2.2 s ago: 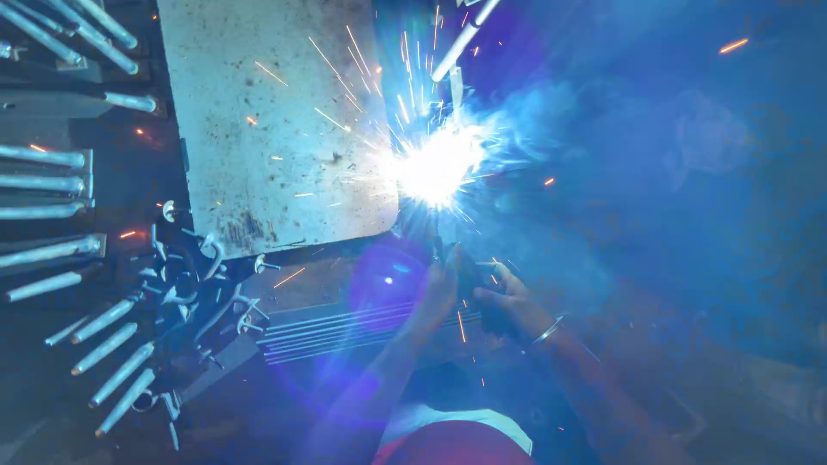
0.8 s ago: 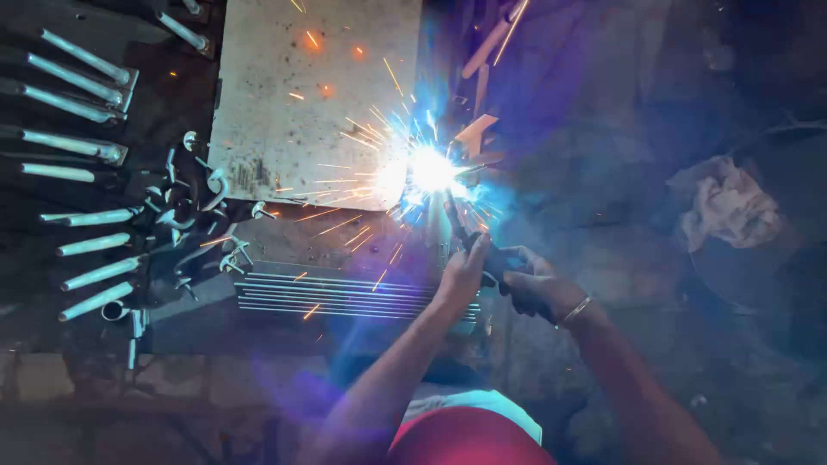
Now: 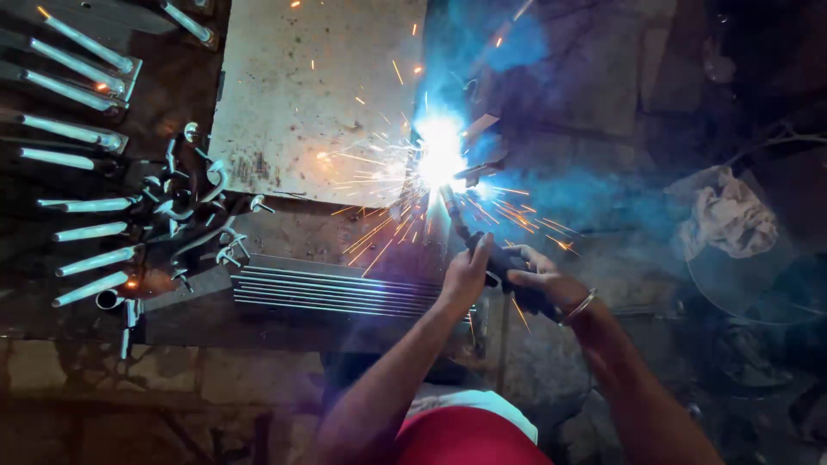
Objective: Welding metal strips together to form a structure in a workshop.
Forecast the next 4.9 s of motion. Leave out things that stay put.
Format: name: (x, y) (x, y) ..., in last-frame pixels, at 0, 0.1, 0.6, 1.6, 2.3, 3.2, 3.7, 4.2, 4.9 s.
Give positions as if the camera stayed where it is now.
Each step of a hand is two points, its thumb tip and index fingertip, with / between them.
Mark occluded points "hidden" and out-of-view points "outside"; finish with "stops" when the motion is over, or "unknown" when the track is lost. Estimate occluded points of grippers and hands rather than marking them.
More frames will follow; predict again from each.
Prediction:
black MIG welding torch: (495, 260) (495, 260) (497, 260) (500, 262) (501, 269) (545, 294) (546, 222) (534, 178) (529, 161)
left hand: (486, 237)/(493, 261) (487, 237)/(495, 261) (488, 237)/(498, 263) (490, 239)/(501, 253) (495, 255)/(484, 265) (544, 297)/(538, 305) (551, 226)/(551, 233) (540, 184)/(516, 184) (516, 171)/(487, 181)
right hand: (510, 273)/(500, 253) (511, 273)/(499, 253) (513, 274)/(502, 255) (514, 276)/(505, 256) (514, 286)/(503, 258) (560, 316)/(550, 285) (579, 233)/(559, 203) (565, 183)/(541, 158) (552, 171)/(530, 150)

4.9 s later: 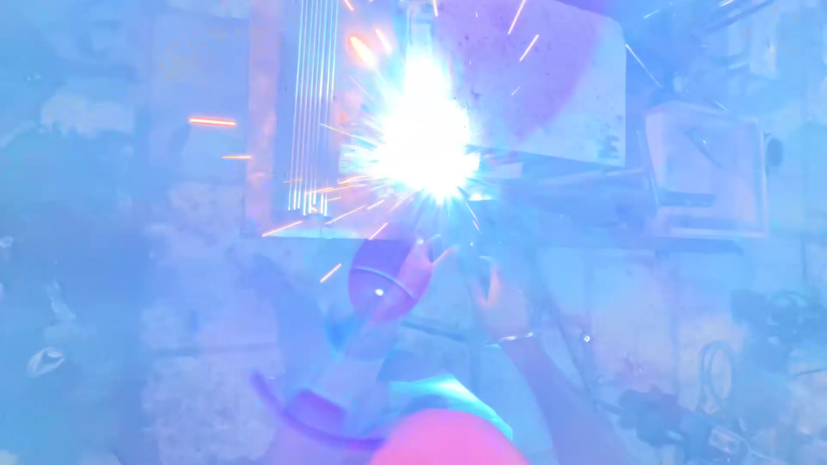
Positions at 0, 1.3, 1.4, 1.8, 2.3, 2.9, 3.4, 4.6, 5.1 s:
black MIG welding torch: (470, 262) (473, 257) (473, 257) (472, 262) (476, 259) (478, 258) (479, 255) (501, 267) (492, 252)
left hand: (457, 252)/(440, 236) (466, 247)/(475, 253) (467, 247)/(476, 256) (468, 250)/(478, 256) (470, 251)/(479, 255) (472, 249)/(480, 255) (475, 248)/(486, 252) (499, 258)/(488, 259) (488, 254)/(477, 252)
right hand: (468, 277)/(483, 257) (476, 278)/(489, 259) (476, 278)/(488, 259) (478, 279)/(493, 260) (479, 277)/(492, 260) (481, 277)/(495, 258) (484, 277)/(494, 260) (502, 279)/(497, 275) (496, 264)/(496, 294)

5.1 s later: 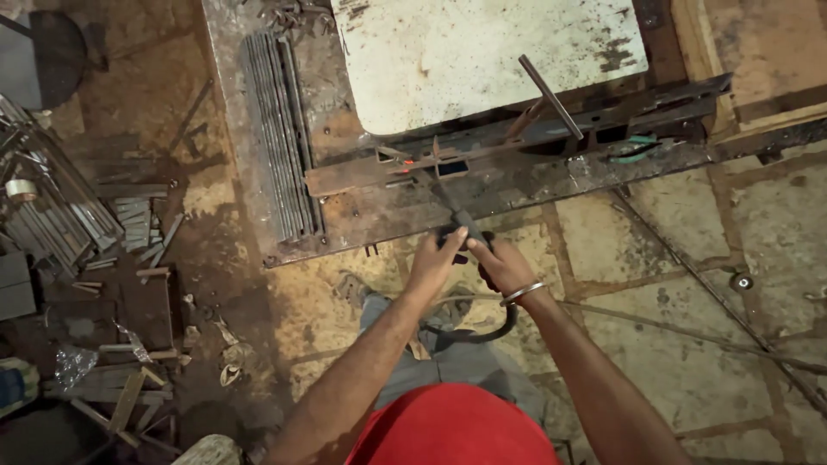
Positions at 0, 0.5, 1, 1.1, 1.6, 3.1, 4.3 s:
black MIG welding torch: (470, 230) (467, 227) (467, 227) (468, 227) (470, 225) (521, 260) hidden
left hand: (463, 234)/(464, 232) (460, 232)/(457, 227) (460, 230)/(459, 225) (461, 230)/(459, 224) (462, 228)/(459, 221) (434, 258)/(438, 255) (563, 182)/(565, 191)
right hand: (471, 243)/(486, 272) (468, 244)/(467, 253) (470, 241)/(479, 262) (470, 239)/(481, 263) (470, 237)/(474, 250) (525, 283)/(522, 280) outside

